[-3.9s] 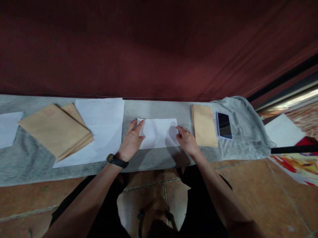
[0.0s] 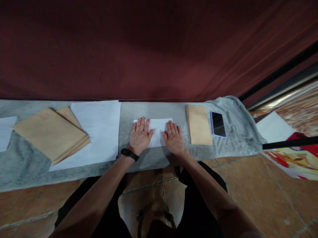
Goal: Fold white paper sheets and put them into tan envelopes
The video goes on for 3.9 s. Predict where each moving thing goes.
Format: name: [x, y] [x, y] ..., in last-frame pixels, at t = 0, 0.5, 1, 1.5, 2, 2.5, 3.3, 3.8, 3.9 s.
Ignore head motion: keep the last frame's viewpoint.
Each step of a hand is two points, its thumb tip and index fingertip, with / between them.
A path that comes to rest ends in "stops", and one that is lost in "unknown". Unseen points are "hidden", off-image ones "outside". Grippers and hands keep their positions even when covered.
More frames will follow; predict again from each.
left hand: [152, 131]/[148, 120] [150, 132]/[150, 121] [151, 131]/[149, 121] [150, 132]/[145, 121] [146, 133]/[140, 122] [152, 142]/[152, 130] [150, 146]/[148, 133] [149, 146]/[147, 134] [152, 144]/[151, 132]
right hand: [163, 133]/[167, 123] [152, 130]/[154, 122] [155, 129]/[158, 120] [159, 129]/[164, 119] [164, 128]/[171, 120] [153, 138]/[156, 128] [165, 137]/[169, 127] [167, 135]/[171, 126] [158, 135]/[160, 126]

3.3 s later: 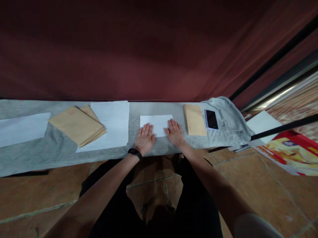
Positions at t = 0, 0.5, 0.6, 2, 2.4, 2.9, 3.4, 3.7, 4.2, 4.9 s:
left hand: [154, 136]/[152, 126] [154, 135]/[151, 126] [156, 134]/[155, 124] [160, 125]/[160, 119] [163, 124]/[161, 117] [166, 127]/[165, 119] [171, 134]/[171, 126] [174, 140]/[174, 132] [172, 148]/[173, 144] [158, 128]/[154, 121]
right hand: [166, 129]/[170, 121] [168, 128]/[171, 121] [160, 127]/[162, 120] [166, 122]/[169, 116] [169, 123]/[170, 117] [171, 124]/[171, 117] [173, 124]/[173, 117] [174, 124]/[173, 117] [159, 127]/[157, 122] [157, 127]/[157, 119]

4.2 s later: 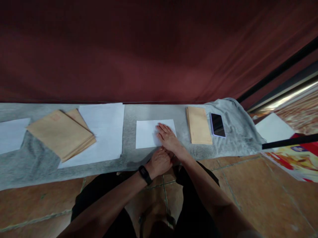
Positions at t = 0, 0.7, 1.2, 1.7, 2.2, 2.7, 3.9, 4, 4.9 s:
left hand: [173, 160]/[174, 154] [157, 137]/[152, 128] [157, 133]/[152, 124] [156, 132]/[148, 122] [156, 132]/[148, 122] [155, 133]/[147, 123] [155, 135]/[152, 125] [155, 136]/[153, 126] [152, 137]/[146, 126]
right hand: [158, 134]/[157, 128] [156, 134]/[156, 125] [156, 130]/[158, 122] [160, 129]/[164, 120] [162, 128]/[169, 121] [166, 128]/[172, 121] [158, 131]/[158, 123] [157, 131]/[158, 123] [164, 131]/[168, 122]

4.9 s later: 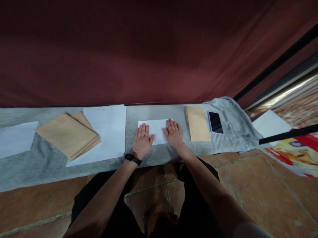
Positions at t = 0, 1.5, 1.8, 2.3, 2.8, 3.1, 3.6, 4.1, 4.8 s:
left hand: [153, 136]/[147, 126] [152, 141]/[148, 130] [152, 141]/[148, 131] [149, 140]/[145, 131] [147, 140]/[145, 131] [147, 140]/[145, 131] [147, 140]/[145, 131] [165, 134]/[161, 126] [156, 134]/[155, 125]
right hand: [164, 129]/[168, 121] [167, 130]/[171, 122] [167, 130]/[170, 122] [165, 130]/[167, 122] [156, 134]/[158, 125] [165, 130]/[167, 122] [166, 131]/[169, 123] [167, 132]/[170, 123] [160, 128]/[161, 122]

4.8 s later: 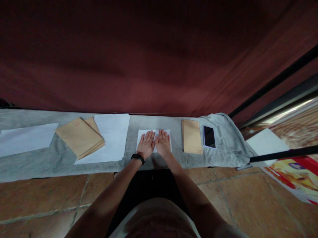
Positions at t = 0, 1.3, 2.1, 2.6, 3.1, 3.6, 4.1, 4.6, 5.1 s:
left hand: [154, 143]/[154, 134] [148, 143]/[143, 134] [152, 159]/[149, 147] [149, 162]/[144, 150] [161, 146]/[158, 138] [148, 142]/[143, 133] [152, 156]/[150, 146] stops
right hand: [157, 138]/[159, 132] [164, 141]/[168, 134] [162, 152]/[164, 142] [165, 153]/[169, 143] [164, 154]/[166, 145] [164, 154]/[166, 145] [165, 154]/[166, 145] [150, 145]/[151, 137] [158, 139]/[161, 132]

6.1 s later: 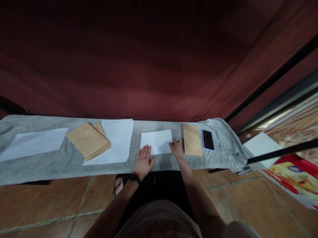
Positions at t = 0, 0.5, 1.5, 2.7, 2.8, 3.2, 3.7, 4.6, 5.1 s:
folded white paper sheet: [157, 142] [156, 141] [160, 147] [160, 149] [160, 147] [162, 144] [161, 147] stops
left hand: [154, 158]/[151, 147] [153, 158]/[150, 146] [144, 161]/[148, 151] [153, 163]/[159, 161] [156, 162]/[160, 162] [154, 145]/[150, 137] [153, 149]/[148, 138] [157, 156]/[159, 146] [156, 158]/[153, 148]
right hand: [172, 145]/[170, 145] [170, 142]/[169, 142] [162, 164]/[157, 161] [174, 160]/[166, 156] [171, 162]/[166, 157] [173, 150]/[170, 152] [173, 150]/[172, 151] [158, 155]/[157, 147] [163, 160]/[166, 150]

